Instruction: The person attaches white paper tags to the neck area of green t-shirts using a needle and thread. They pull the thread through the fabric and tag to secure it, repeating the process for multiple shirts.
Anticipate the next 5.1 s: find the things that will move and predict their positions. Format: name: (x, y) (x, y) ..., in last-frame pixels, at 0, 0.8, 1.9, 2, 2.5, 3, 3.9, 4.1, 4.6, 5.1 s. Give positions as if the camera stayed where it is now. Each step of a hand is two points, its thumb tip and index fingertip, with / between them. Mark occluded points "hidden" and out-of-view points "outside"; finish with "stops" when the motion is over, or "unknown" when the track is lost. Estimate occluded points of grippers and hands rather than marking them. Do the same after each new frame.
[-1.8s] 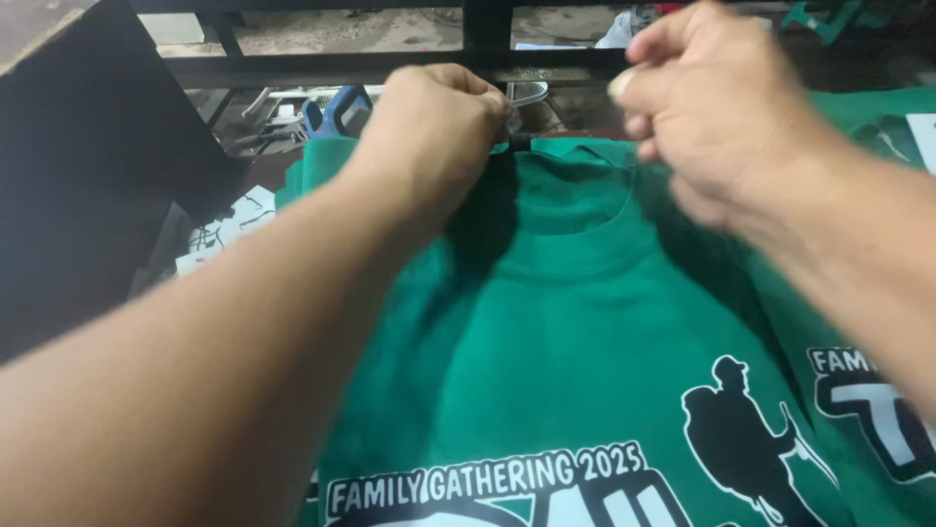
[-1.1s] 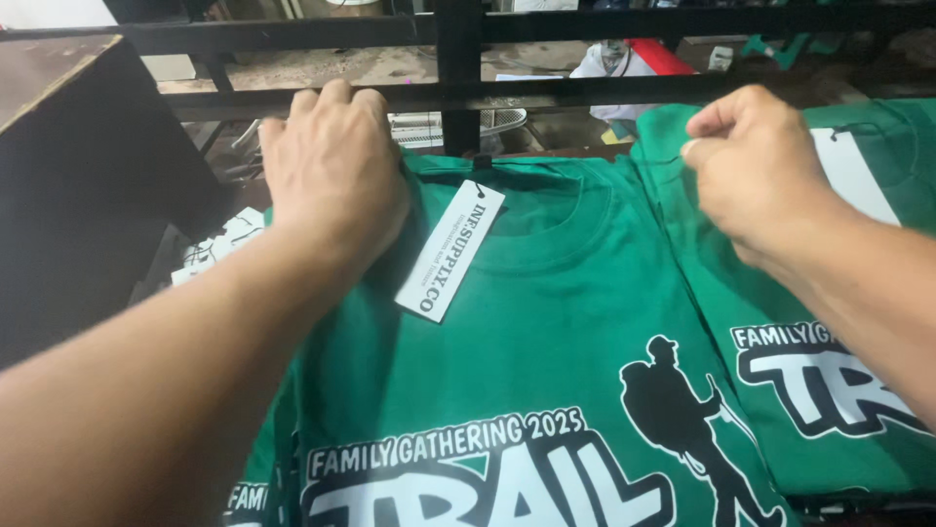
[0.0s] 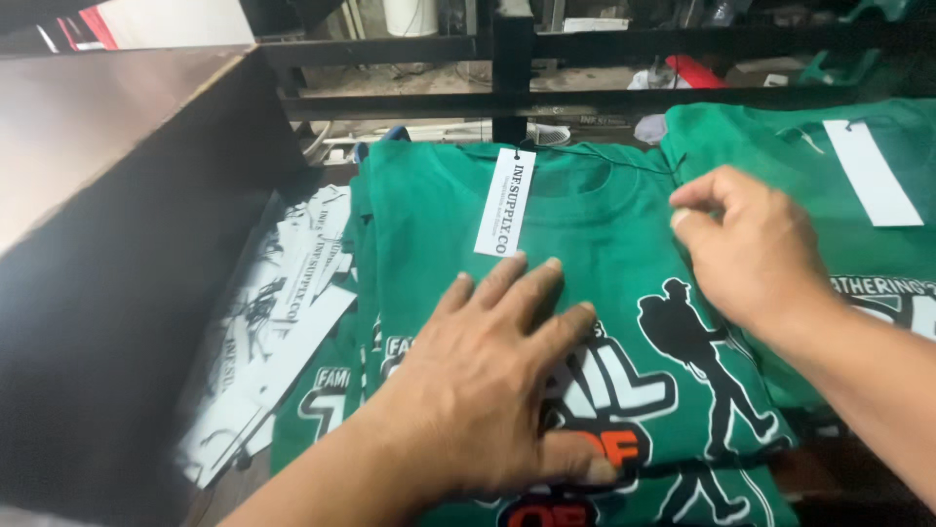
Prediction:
green printed t-shirt: (556, 307) (558, 310) (547, 307) (555, 308) (769, 201) (896, 278) (728, 146) stops
white paper tag: (506, 202) (520, 215) (512, 208) (506, 209) (723, 61) (865, 161) hidden hidden hidden hidden
white paper tag with black string: hidden hidden hidden hidden hidden hidden hidden hidden (329, 237) (309, 270)
left hand: (619, 480)/(593, 301) (479, 342)/(462, 296) (381, 303)/(384, 267) (380, 283)/(388, 268) (616, 96)/(630, 67) (713, 215)/(671, 145) (346, 251)/(335, 240) (324, 261)/(328, 259) (332, 253)/(291, 267) (286, 191)/(284, 202)
right hand: (686, 216)/(676, 209) (747, 311)/(755, 337) (637, 178)/(637, 169) (644, 177)/(655, 147) (930, 68)/outside outside (531, 208)/(517, 198) stops

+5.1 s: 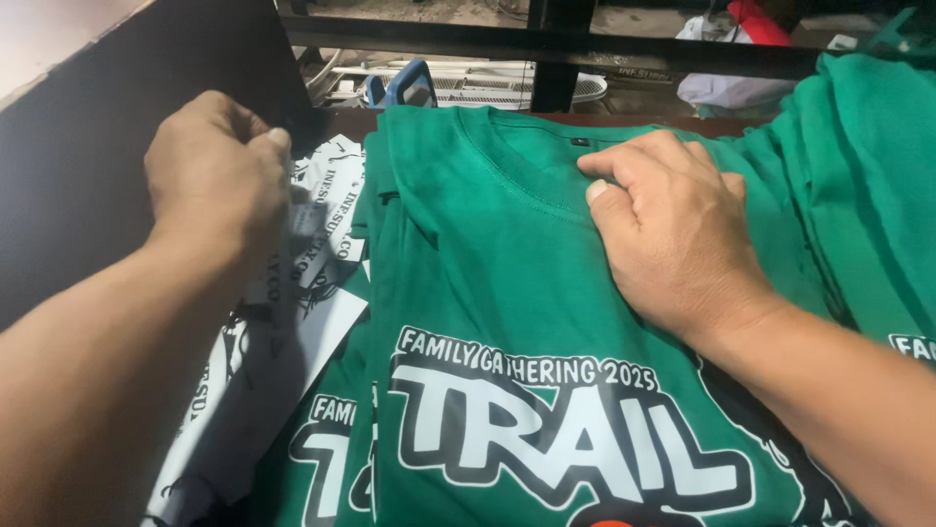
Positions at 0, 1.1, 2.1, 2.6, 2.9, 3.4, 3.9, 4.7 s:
white paper tag with black string: (304, 242) (326, 218) (346, 173) (339, 193) (342, 185) (337, 197) stops
green printed t-shirt: (585, 337) (578, 339) (604, 340) (602, 330) (598, 326) (602, 318) (600, 329) (599, 325)
left hand: (275, 136)/(272, 150) (343, 120)/(336, 104) (559, 101)/(542, 55) (599, 136)/(600, 132) (600, 105)/(582, 109) (556, 96)/(557, 108) (558, 104)/(555, 113) (580, 120)/(568, 128)
right hand: (601, 188)/(580, 168) (499, 119)/(498, 108) (604, 116)/(613, 80) (616, 119)/(618, 78) (611, 100)/(614, 66) (590, 144)/(582, 139) (599, 112)/(595, 125) (585, 116)/(591, 117)

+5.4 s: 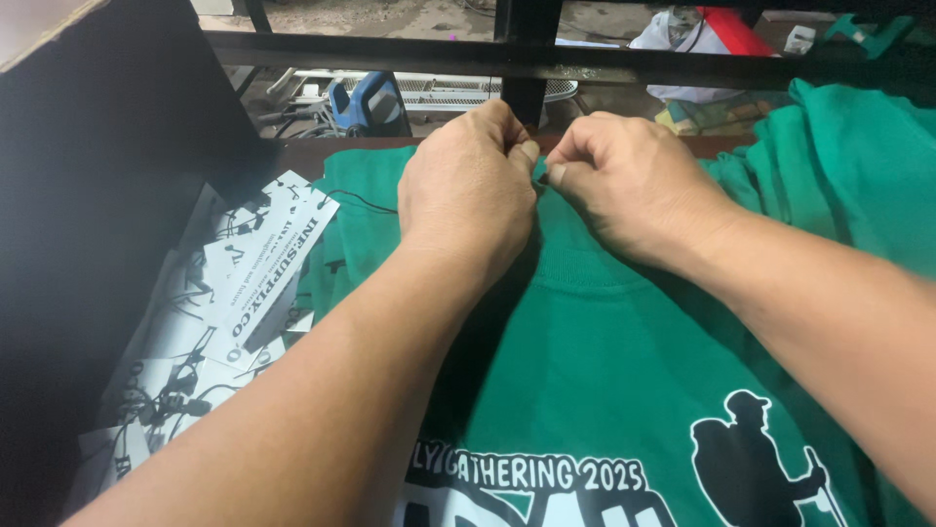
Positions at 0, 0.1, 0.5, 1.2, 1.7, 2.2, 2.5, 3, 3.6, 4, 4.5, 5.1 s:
left hand: (526, 145)/(520, 157) (535, 158)/(525, 171) (539, 160)/(531, 175) (512, 134)/(522, 150) (499, 131)/(515, 147) (500, 131)/(519, 146) (506, 138)/(519, 154) (504, 134)/(520, 151) (502, 134)/(519, 154) (503, 133)/(514, 151) (513, 135)/(512, 156) (515, 136)/(515, 162)
right hand: (560, 169)/(555, 175) (561, 153)/(561, 169) (572, 155)/(565, 146) (575, 158)/(563, 160) (579, 157)/(569, 157) stops

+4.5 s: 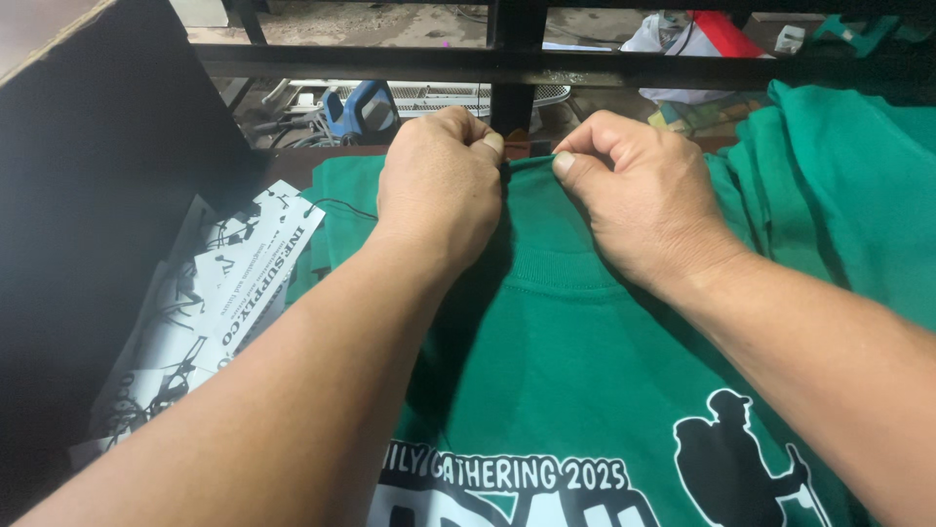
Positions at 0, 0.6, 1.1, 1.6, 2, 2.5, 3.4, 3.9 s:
white paper tag with black string: (265, 278) (264, 279) (264, 278) (263, 277) (263, 277) (263, 278) (277, 249) (265, 277)
left hand: (497, 141)/(497, 161) (499, 142)/(500, 168) (501, 144)/(501, 166) (511, 150)/(504, 173) (517, 154)/(512, 174) (500, 149)/(500, 168) (502, 148)/(515, 138) (516, 147)/(513, 153)
right hand: (564, 160)/(556, 164) (563, 160)/(555, 166) (562, 161)/(554, 165) (560, 162)/(551, 166) (556, 165)/(548, 171) (561, 160)/(555, 168) (520, 132)/(517, 133) (547, 155)/(536, 154)

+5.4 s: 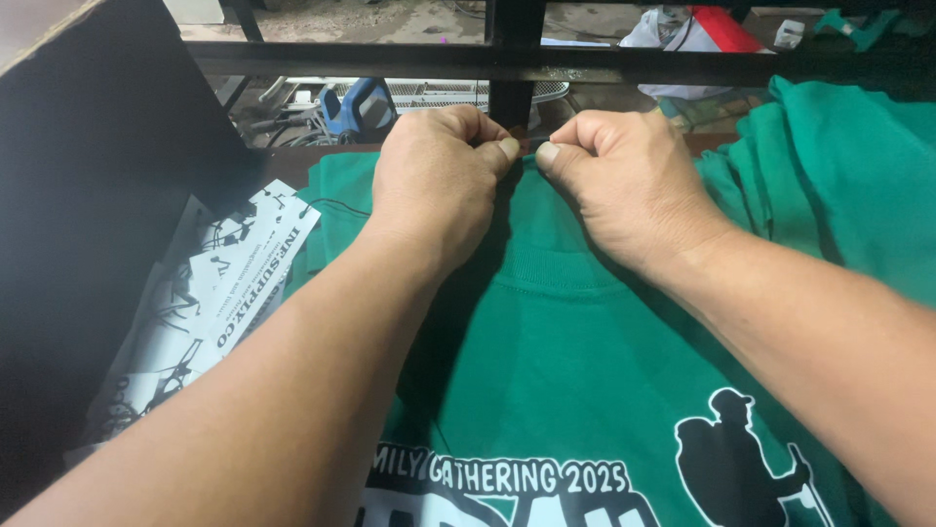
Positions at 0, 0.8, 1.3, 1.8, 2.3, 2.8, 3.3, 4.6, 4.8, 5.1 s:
left hand: (515, 148)/(512, 163) (518, 151)/(513, 169) (517, 141)/(513, 159) (518, 143)/(514, 163) (516, 145)/(512, 163) (515, 150)/(519, 167) (522, 158)/(527, 163) (499, 144)/(500, 159) stops
right hand: (545, 151)/(546, 173) (539, 158)/(537, 174) (546, 146)/(543, 166) (546, 146)/(543, 167) (547, 146)/(541, 168) (539, 152)/(536, 171) (535, 157)/(535, 166) (533, 150)/(531, 168) (533, 162)/(532, 176) (531, 178)/(544, 177)

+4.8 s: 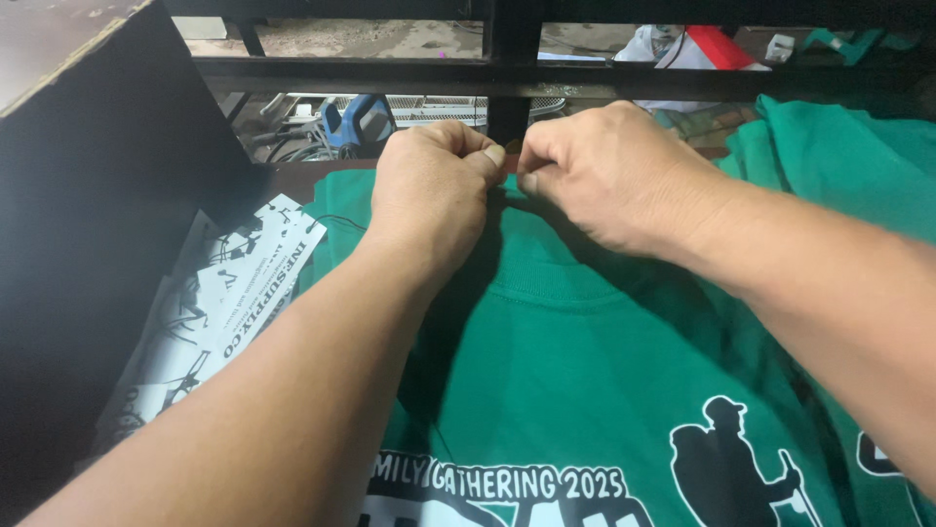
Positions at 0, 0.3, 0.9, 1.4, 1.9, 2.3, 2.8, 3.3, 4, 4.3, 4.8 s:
left hand: (498, 154)/(497, 171) (496, 157)/(496, 175) (496, 156)/(497, 177) (499, 174)/(508, 185) (500, 170)/(503, 184) (503, 169)/(501, 185) (504, 168)/(504, 186) (506, 169)/(504, 186) (512, 176)/(513, 186) stops
right hand: (531, 176)/(530, 190) (529, 191)/(542, 191) (529, 189)/(536, 185) (532, 185)/(546, 182) (533, 184)/(541, 186) (536, 181)/(542, 189) (536, 199)/(544, 192) (545, 200)/(552, 206) (555, 180)/(555, 191) stops

